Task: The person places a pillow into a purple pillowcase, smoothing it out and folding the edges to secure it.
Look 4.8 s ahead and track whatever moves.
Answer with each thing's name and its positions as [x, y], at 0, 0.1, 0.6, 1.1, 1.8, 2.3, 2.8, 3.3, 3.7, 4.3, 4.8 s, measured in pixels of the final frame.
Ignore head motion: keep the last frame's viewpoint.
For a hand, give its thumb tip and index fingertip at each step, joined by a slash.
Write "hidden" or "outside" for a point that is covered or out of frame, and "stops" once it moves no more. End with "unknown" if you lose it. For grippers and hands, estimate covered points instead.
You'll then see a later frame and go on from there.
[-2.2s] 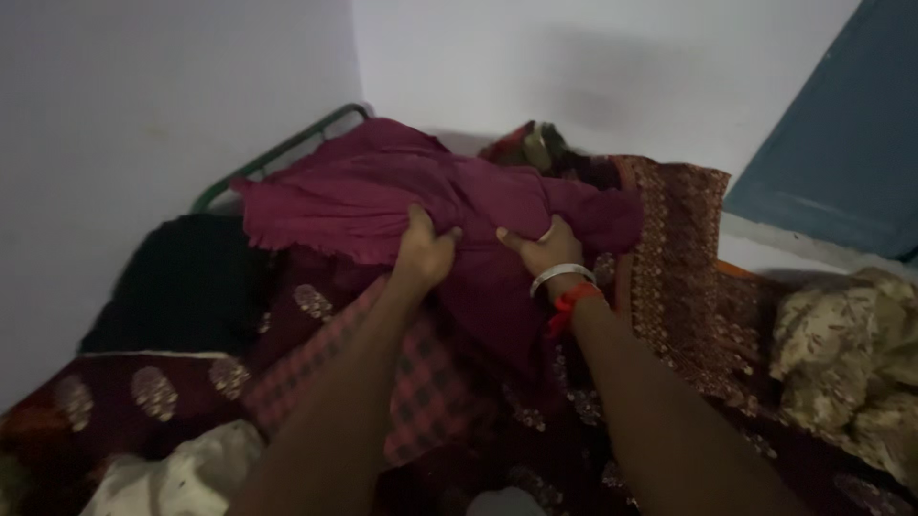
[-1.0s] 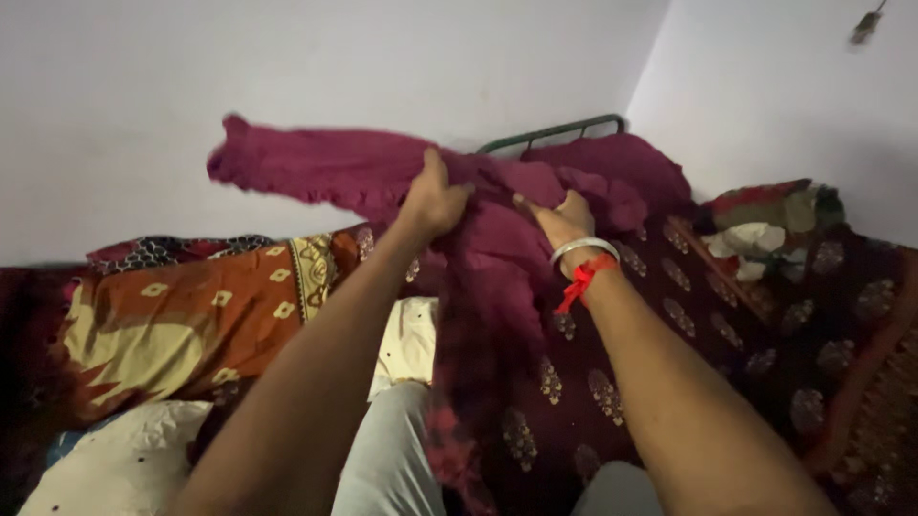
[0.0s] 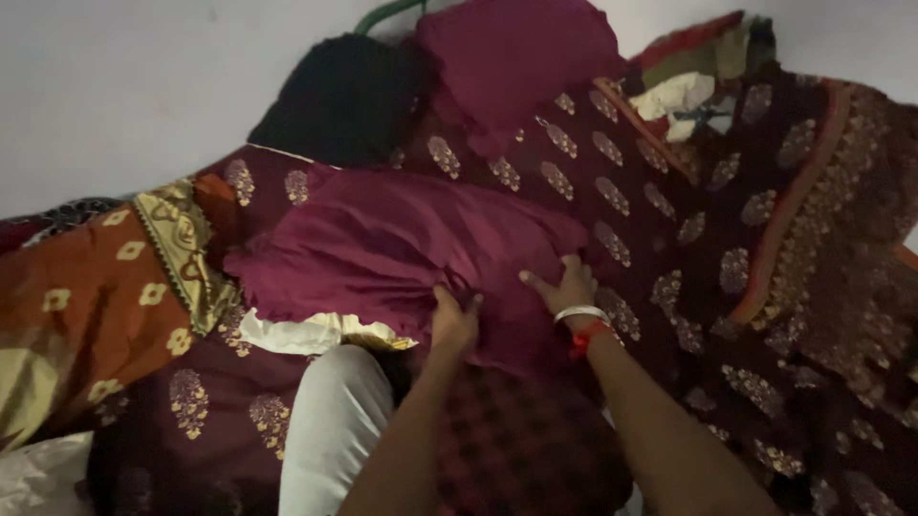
purple ruffled pillowcase: [423, 258] [426, 259] [431, 264] [583, 107] [583, 107] [583, 107] [583, 107] [583, 107] [583, 107] [512, 262] [481, 268]
red and black checked pillow: [516, 437] [516, 437] [526, 449] [537, 430] [780, 108] outside [795, 133] [744, 205] [738, 208] [746, 195] [746, 195]
left hand: [478, 299]/[444, 286] [481, 297]/[443, 285] [468, 379]/[424, 372] [497, 368]/[468, 365] [623, 30]/[656, 61] outside [740, 134]/[725, 97] [678, 241]/[665, 210] [671, 253]/[658, 237] [492, 209]/[472, 190] [395, 264]/[318, 248]
right hand: [521, 279]/[566, 257] [522, 281]/[566, 263] [542, 327]/[588, 335] [581, 388]/[630, 370] outside outside [858, 162]/[894, 172] [776, 252]/[826, 246] [757, 247]/[812, 237] [584, 253]/[601, 250] [559, 282]/[598, 285]

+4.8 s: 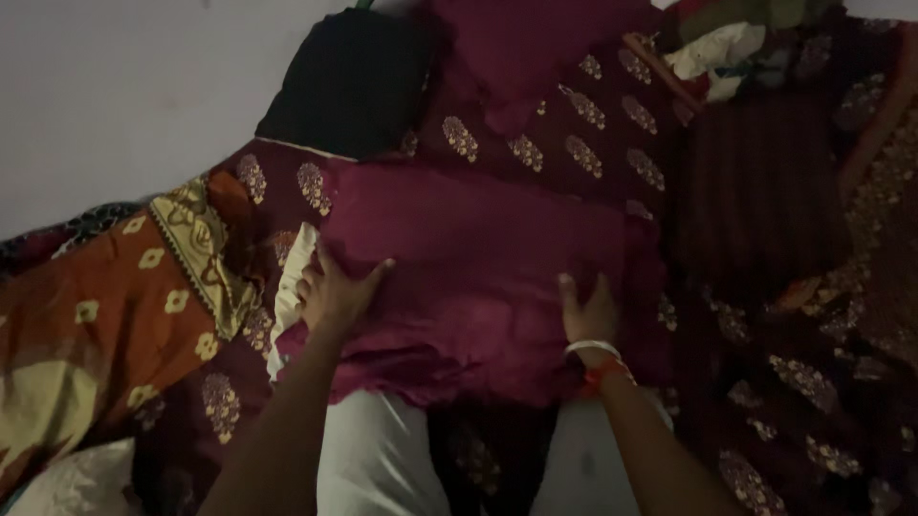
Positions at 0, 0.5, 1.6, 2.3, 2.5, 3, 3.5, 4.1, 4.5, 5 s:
purple ruffled pillowcase: [473, 284] [476, 253] [496, 194] [494, 197] [492, 202] [513, 187] [529, 206] [655, 138] [552, 100] [485, 205]
cream pillow with gold leaf print: [291, 294] [291, 294] [291, 294] [291, 294] [465, 352] [457, 312] [187, 270] [268, 366] stops
left hand: [390, 265]/[313, 247] [389, 197]/[333, 179] [533, 285]/[468, 291] [505, 276]/[457, 280] [440, 307]/[422, 318] [418, 286]/[385, 272] [327, 263]/[318, 186] [481, 103]/[510, 29] outside [294, 164]/[326, 143]
right hand: [561, 277]/[603, 273] [597, 250]/[623, 277] [564, 138]/[582, 114] [533, 242]/[554, 221] [511, 299]/[546, 258] [566, 245]/[572, 246] [651, 237]/[660, 231] outside [697, 245]/[680, 249] [663, 268]/[639, 256]

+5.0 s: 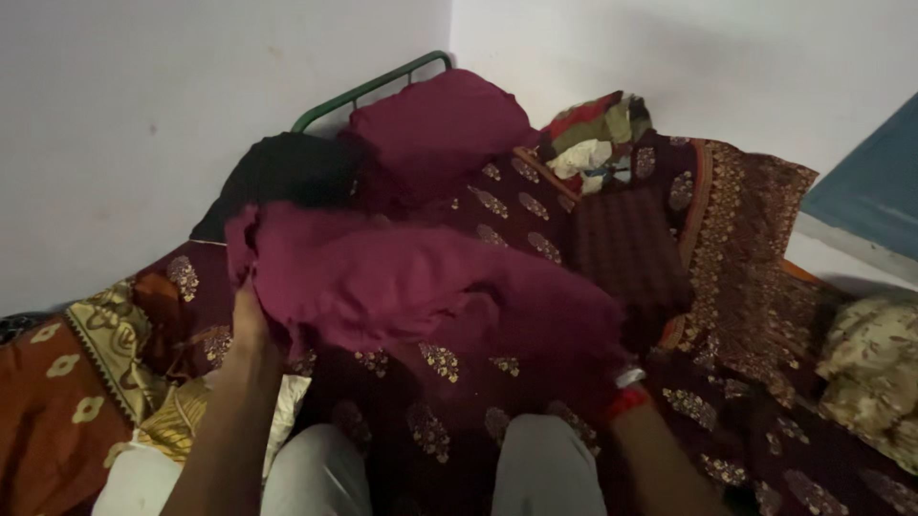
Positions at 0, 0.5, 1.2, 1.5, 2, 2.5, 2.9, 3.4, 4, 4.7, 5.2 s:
purple ruffled pillowcase: [423, 287] [418, 360] [429, 317] [425, 330] [401, 351] [393, 345] [397, 348] [393, 329] [351, 327] [440, 284] [405, 267]
pale pink floral pillow: hidden hidden hidden hidden [473, 435] [501, 458] [487, 444] [488, 379] [451, 396] [494, 362] [518, 294]
left hand: [257, 259]/[285, 243] [270, 348]/[256, 352] [389, 365]/[400, 389] [359, 350]/[357, 372] [280, 327]/[272, 341] [521, 369]/[497, 335] [486, 340]/[479, 333] [403, 256]/[395, 252] [496, 268]/[493, 276] [439, 232]/[426, 228] [314, 238]/[327, 256]
right hand: [573, 326]/[557, 320] [534, 365]/[526, 367] [481, 365]/[489, 349] [464, 384]/[465, 388] [483, 430]/[481, 448] [548, 386]/[537, 403] [520, 375]/[515, 387] [526, 345]/[520, 312] [471, 380]/[481, 366] [518, 297]/[516, 295] [487, 284]/[479, 267]

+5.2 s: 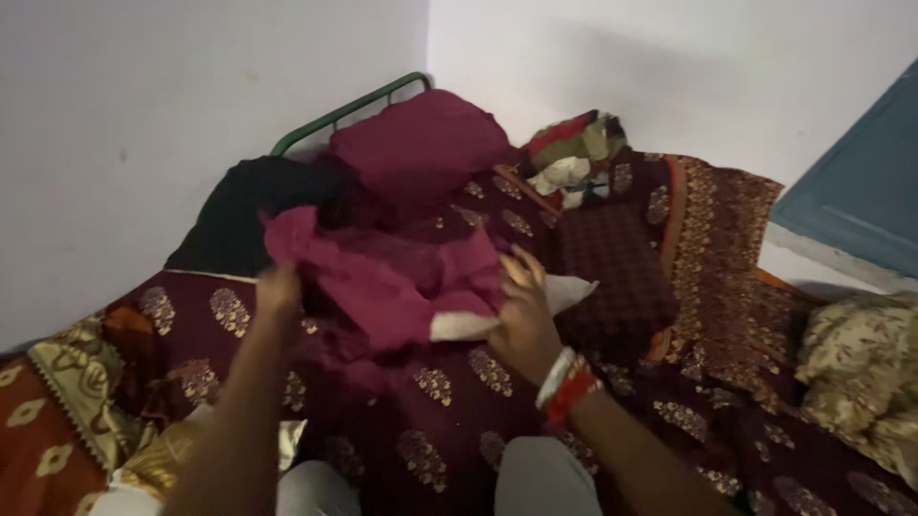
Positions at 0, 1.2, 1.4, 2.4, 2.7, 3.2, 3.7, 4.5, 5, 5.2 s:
purple ruffled pillowcase: [387, 287] [384, 332] [381, 334] [348, 279] [363, 314] [365, 315] [382, 339] [363, 293] [380, 347] [369, 339]
pale pink floral pillow: [502, 312] [511, 408] [511, 408] [461, 304] [451, 377] [453, 402] [486, 420] [520, 299] [497, 345] [483, 325]
left hand: [293, 259]/[307, 277] [391, 376]/[360, 393] [388, 384]/[353, 392] [317, 311]/[323, 316] [327, 371]/[298, 392] [335, 348]/[314, 390] [288, 341]/[239, 346] [250, 277]/[250, 275] [325, 386]/[339, 410] [360, 393]/[405, 431]
right hand: [471, 304]/[462, 287] [396, 392]/[415, 362] [390, 405]/[388, 379] [474, 311]/[492, 303] [466, 372]/[471, 373] [455, 425]/[448, 426] [473, 436]/[511, 432] [527, 323]/[533, 296] [516, 317]/[517, 327] [514, 288]/[506, 292]

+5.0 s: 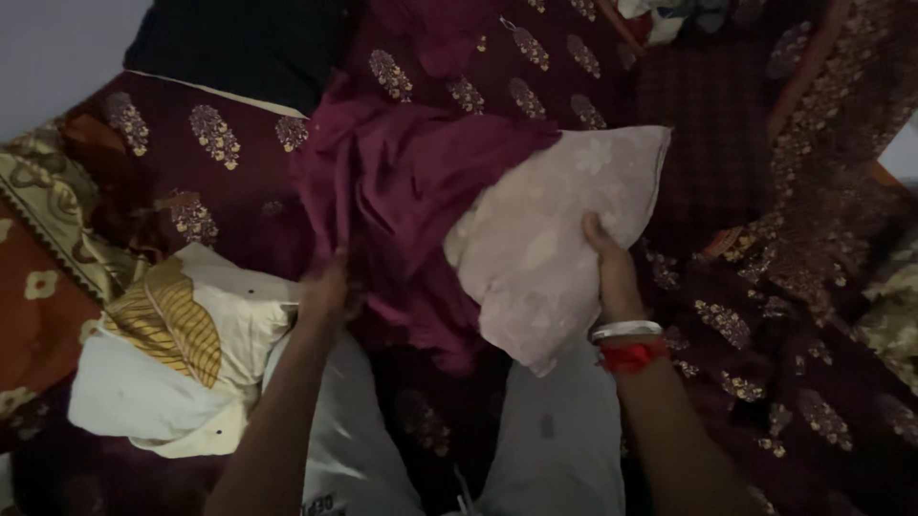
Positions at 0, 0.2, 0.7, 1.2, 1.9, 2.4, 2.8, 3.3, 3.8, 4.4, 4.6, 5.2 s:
purple ruffled pillowcase: [394, 208] [383, 200] [362, 190] [243, 120] [239, 203] [265, 221] [284, 222] [271, 206] [235, 211] [209, 252] [227, 244] [218, 246]
pale pink floral pillow: [552, 236] [546, 212] [523, 191] [527, 237] [436, 253] [424, 271] [426, 270] [425, 232] [427, 244] [409, 246] [418, 207] [422, 171]
left hand: [330, 249]/[347, 273] [371, 265]/[421, 306] [335, 269]/[370, 273] [39, 86]/[75, 105] [17, 221]/[52, 203] [283, 185]/[233, 164] [251, 190]/[253, 187] [133, 158]/[127, 155] [328, 132]/[311, 103] [253, 126]/[246, 134] [176, 89]/[174, 80] [313, 285]/[262, 265]
right hand: [589, 205]/[578, 213] [606, 167]/[579, 166] [603, 136]/[567, 131] [693, 197]/[635, 177] [520, 233]/[530, 222] [440, 235]/[460, 203] [432, 242]/[432, 215] [476, 200]/[470, 193] [445, 204]/[455, 195] [448, 175]/[451, 159] [486, 144]/[489, 132] [471, 146]/[492, 120]

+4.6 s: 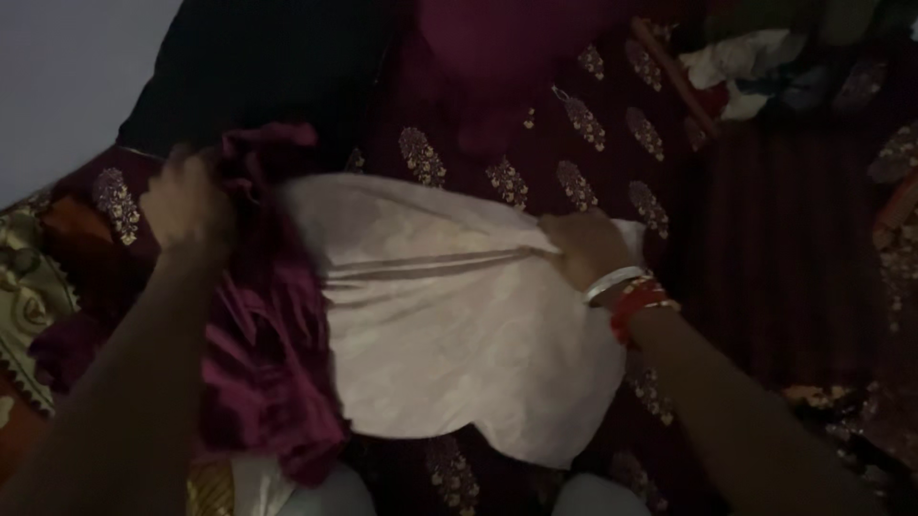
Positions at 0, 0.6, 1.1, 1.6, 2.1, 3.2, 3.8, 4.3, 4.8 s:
pale pink floral pillow: [459, 315] [464, 266] [465, 246] [511, 265] [511, 273] outside [207, 505] [265, 433] [273, 471]
left hand: [205, 182]/[203, 171] [338, 366]/[286, 339] [384, 219]/[346, 190] [376, 250]/[365, 240] [277, 214]/[268, 206] outside outside outside outside
right hand: [539, 248]/[543, 232] [520, 241]/[544, 210] [569, 253]/[587, 276] [614, 251]/[647, 279] [698, 230]/[751, 230] [292, 367]/[349, 312] [366, 336]/[410, 297] [408, 383]/[415, 342] [291, 458]/[295, 408]

